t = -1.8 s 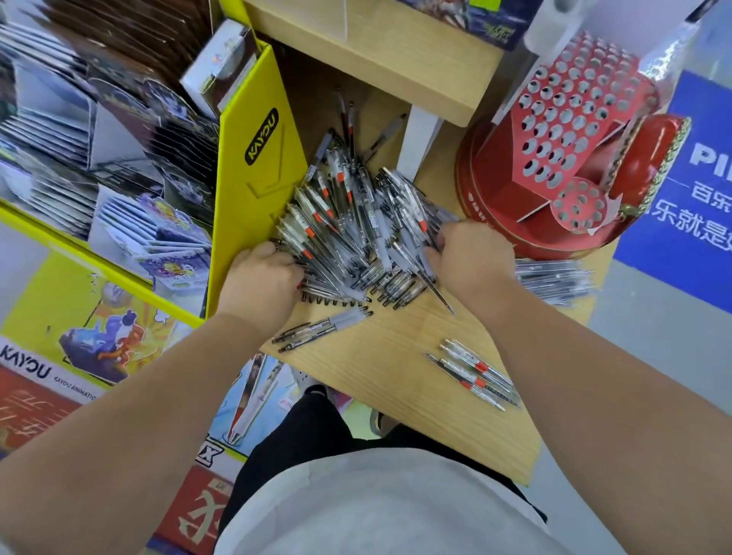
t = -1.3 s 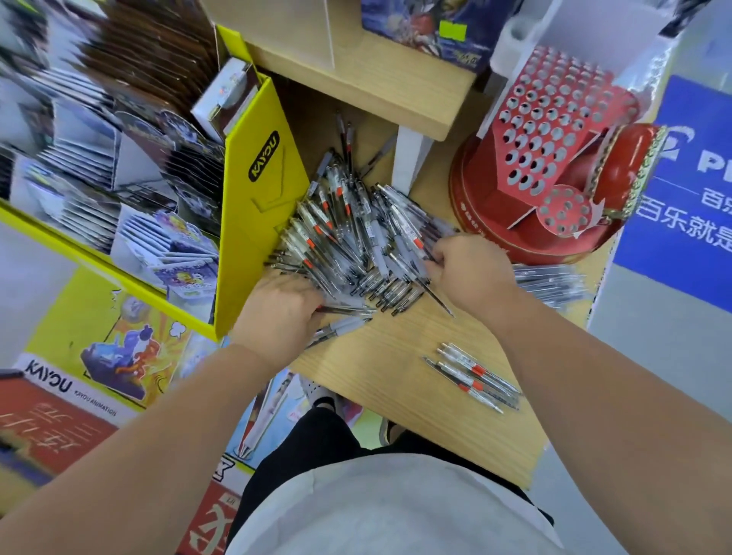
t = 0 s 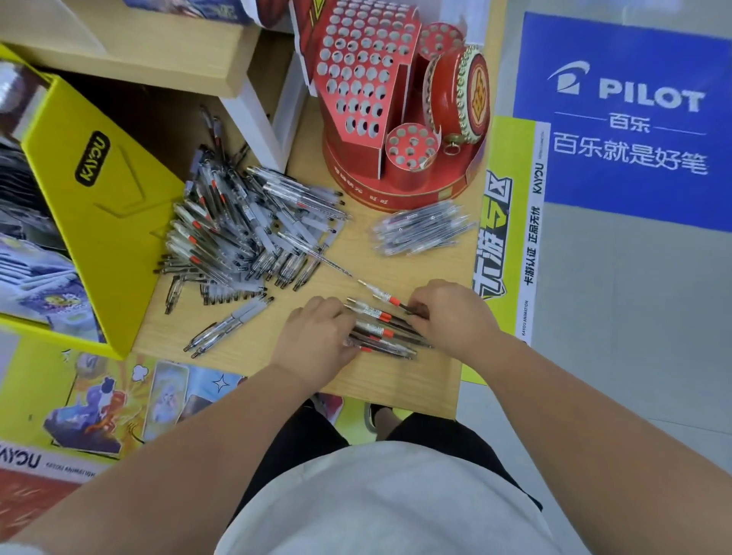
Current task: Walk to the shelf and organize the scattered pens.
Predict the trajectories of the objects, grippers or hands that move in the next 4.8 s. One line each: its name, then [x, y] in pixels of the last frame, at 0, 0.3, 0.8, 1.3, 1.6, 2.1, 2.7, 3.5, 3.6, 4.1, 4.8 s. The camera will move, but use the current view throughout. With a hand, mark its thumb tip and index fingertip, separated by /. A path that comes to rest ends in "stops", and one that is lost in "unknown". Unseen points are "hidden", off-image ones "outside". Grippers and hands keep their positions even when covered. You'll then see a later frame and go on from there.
clear pen with orange band: hidden hidden hidden hidden hidden hidden [329, 209] [325, 208] [339, 215] [372, 249] [396, 290]
clear pen with orange band: hidden hidden hidden hidden hidden hidden hidden hidden hidden [288, 191] [285, 206]
left hand: [351, 361]/[343, 337] [356, 348]/[340, 295] [367, 352]/[362, 292] [368, 354]/[359, 270] [371, 356]/[359, 292] [286, 275]/[266, 250] [222, 244]/[206, 229] [241, 208]/[237, 182] [252, 192]/[252, 162] [257, 190]/[258, 187] [250, 206]/[253, 200]
right hand: [407, 314]/[410, 308] [407, 317]/[402, 305] [396, 331]/[404, 299] [390, 366]/[390, 305] [397, 366]/[397, 307] [326, 274]/[336, 256] [333, 218]/[339, 216] [329, 211]/[341, 200] [341, 217]/[356, 208] [382, 246]/[385, 238] [398, 289]/[404, 282]

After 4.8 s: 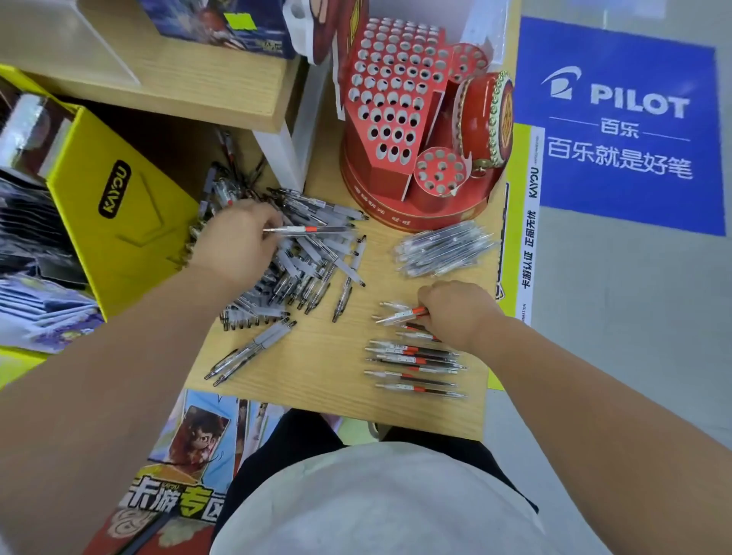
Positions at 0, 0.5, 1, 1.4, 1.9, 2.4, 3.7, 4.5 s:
group of clear pens with orange bands: [414, 365] [414, 365] [414, 365] [412, 349] [415, 356] [408, 371] stops
clear pen with orange band: [419, 311] [453, 308] [424, 301] [421, 301] hidden hidden hidden hidden
clear pen with orange band: [309, 230] [395, 342] [415, 335] hidden hidden hidden hidden hidden
clear pen with orange band: hidden hidden hidden hidden hidden hidden [231, 269] [260, 272]
left hand: [273, 231]/[275, 224] [363, 339]/[365, 340] [397, 337]/[393, 332] [404, 402]/[392, 299] [407, 400]/[403, 305] [356, 352]/[331, 296] [231, 283]/[227, 299] [228, 292]/[222, 319]
right hand: [422, 311]/[426, 303] [461, 318]/[465, 313] [438, 322]/[433, 310] [416, 348]/[425, 300] [426, 357]/[423, 312] [381, 322]/[383, 293] [252, 279]/[252, 282] [283, 280]/[284, 282]

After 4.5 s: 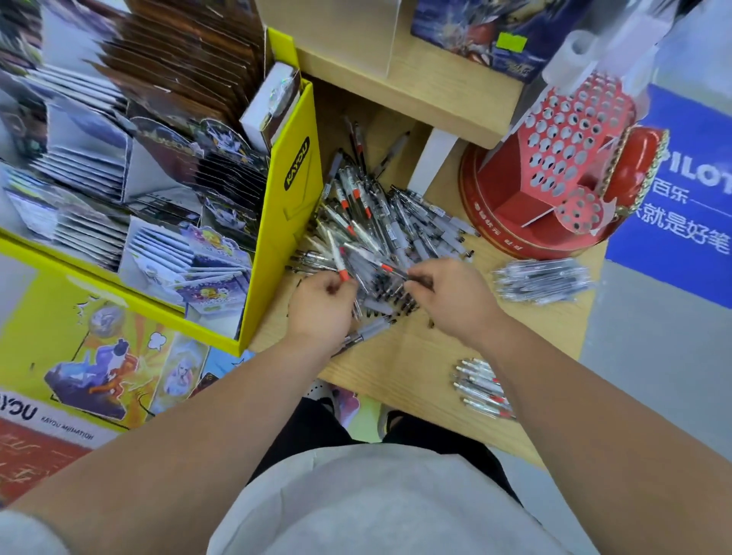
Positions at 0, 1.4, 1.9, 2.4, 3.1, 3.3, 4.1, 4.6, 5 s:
group of clear pens with orange bands: [483, 388] [493, 377] [489, 376] [489, 383] stops
clear pen with orange band: [385, 268] [522, 349] [521, 343] [534, 362] hidden hidden hidden hidden hidden
small bunch of clear pens: hidden hidden hidden hidden [332, 245] [333, 239] [339, 201] [345, 216] [320, 250]
small bunch of orange-banded pens: hidden hidden hidden hidden hidden [363, 203] [398, 201] [373, 197] [358, 199]
left hand: [355, 281]/[344, 306] [495, 411]/[475, 367] [495, 419]/[467, 358] [463, 370]/[429, 334] [354, 259]/[345, 282] [340, 266]/[333, 284] [355, 215]/[339, 224] [353, 235]/[349, 251] [324, 277]/[327, 289]
right hand: [408, 281]/[405, 283] [549, 364]/[541, 359] [536, 381]/[534, 362] [515, 361]/[517, 351] [382, 238]/[392, 243] [359, 210]/[375, 220] [398, 216]/[408, 231] [373, 211]/[385, 224] [349, 221]/[376, 221]

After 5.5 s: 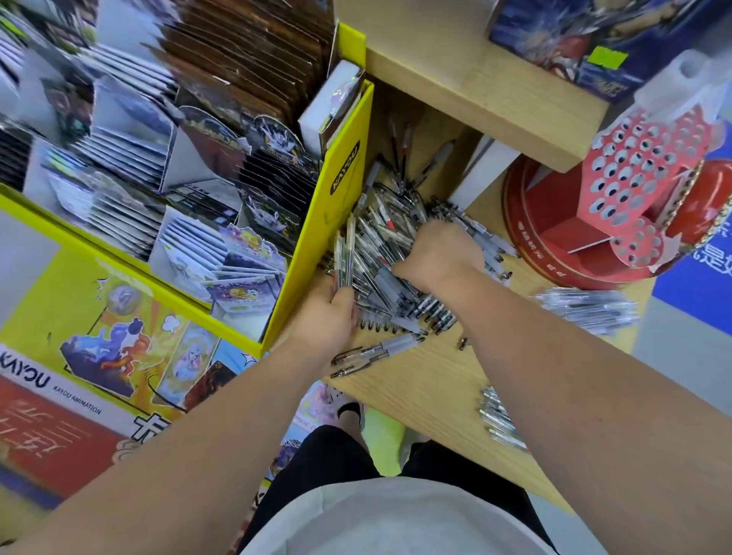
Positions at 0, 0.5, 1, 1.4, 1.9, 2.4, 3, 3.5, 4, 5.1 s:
group of clear pens with orange bands: [499, 419] [499, 419] [499, 419] [499, 419] [499, 419] [499, 419] [499, 419] [515, 395] [517, 404] [500, 426]
small bunch of clear pens: [344, 261] [341, 261] [378, 270] [473, 325] [516, 416] [527, 418] [523, 417] hidden hidden hidden
small bunch of orange-banded pens: [398, 232] [394, 230] [447, 261] [572, 366] [577, 387] [554, 369] [564, 354] hidden hidden hidden
left hand: [345, 294]/[347, 301] [342, 297]/[353, 296] [377, 291]/[376, 283] [462, 344]/[460, 351] [486, 424]/[492, 411] [506, 421]/[501, 407] [496, 423]/[495, 392] [512, 451]/[506, 377] [516, 464]/[525, 381] [391, 285]/[379, 282]
right hand: [397, 266]/[423, 261] [399, 257]/[422, 260] [448, 287]/[475, 302] [580, 395]/[618, 414] [598, 408]/[619, 412] [565, 391]/[572, 378] [575, 358]/[579, 369] [567, 374]/[552, 362] [571, 387]/[562, 368] [465, 294]/[462, 277]

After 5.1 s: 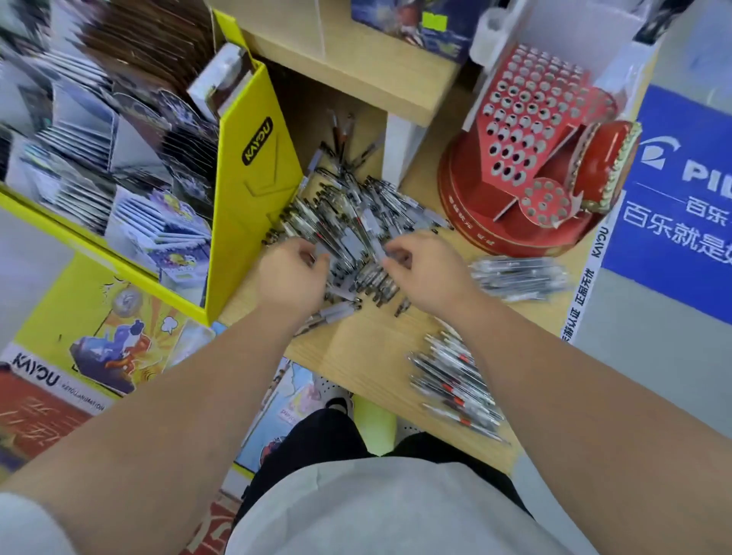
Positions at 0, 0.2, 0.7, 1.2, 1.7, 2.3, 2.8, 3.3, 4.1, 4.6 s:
handful of clear pens: hidden [307, 216] [304, 213] [305, 213] [279, 272] [304, 250] [275, 284] [278, 284] [297, 232] [287, 238]
clear pen with orange band: hidden hidden [358, 229] [352, 226] [335, 225] [324, 261] hidden hidden hidden hidden
left hand: [320, 252]/[314, 252] [318, 226]/[316, 237] [330, 220]/[310, 237] [322, 229]/[312, 238] [280, 272]/[285, 274] [317, 240]/[316, 257] [279, 275]/[288, 275] [282, 271]/[288, 273] [306, 217]/[306, 216] [297, 223]/[300, 229]
right hand: [384, 256]/[386, 243] [359, 228]/[356, 222] [359, 239]/[377, 248] [360, 236]/[360, 236] [334, 238]/[348, 242] [315, 271]/[327, 284] [301, 256]/[315, 250] [325, 258]/[324, 264] [331, 151]/[351, 171] [337, 151]/[349, 152]

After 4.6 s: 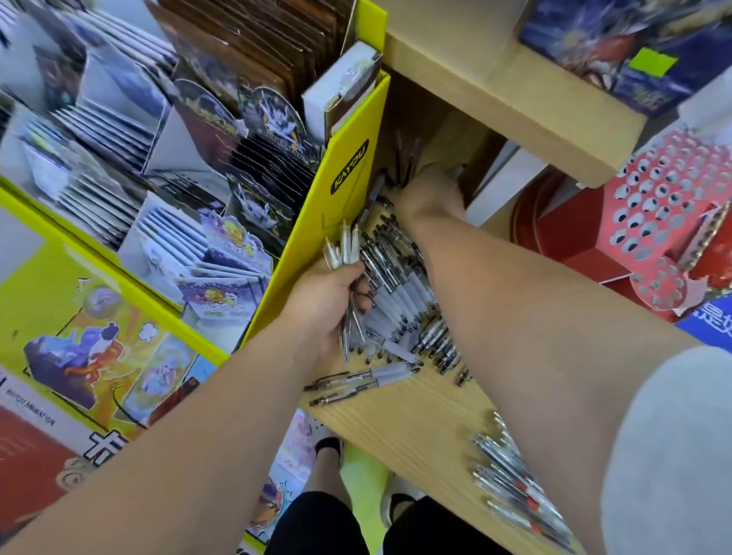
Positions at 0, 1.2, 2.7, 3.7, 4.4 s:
handful of clear pens: [348, 280] [375, 296] [493, 471] [564, 470] [494, 425]
pair of orange-banded pens: [406, 158] [419, 234] [553, 432] hidden hidden
left hand: [361, 264]/[366, 272] [388, 284]/[389, 290] [507, 463]/[496, 452] [550, 437]/[578, 440] [523, 425]/[480, 411]
right hand: [408, 183]/[418, 185] [436, 270]/[457, 293] [591, 475]/[597, 473] [597, 516]/[609, 505] [602, 416]/[598, 420]

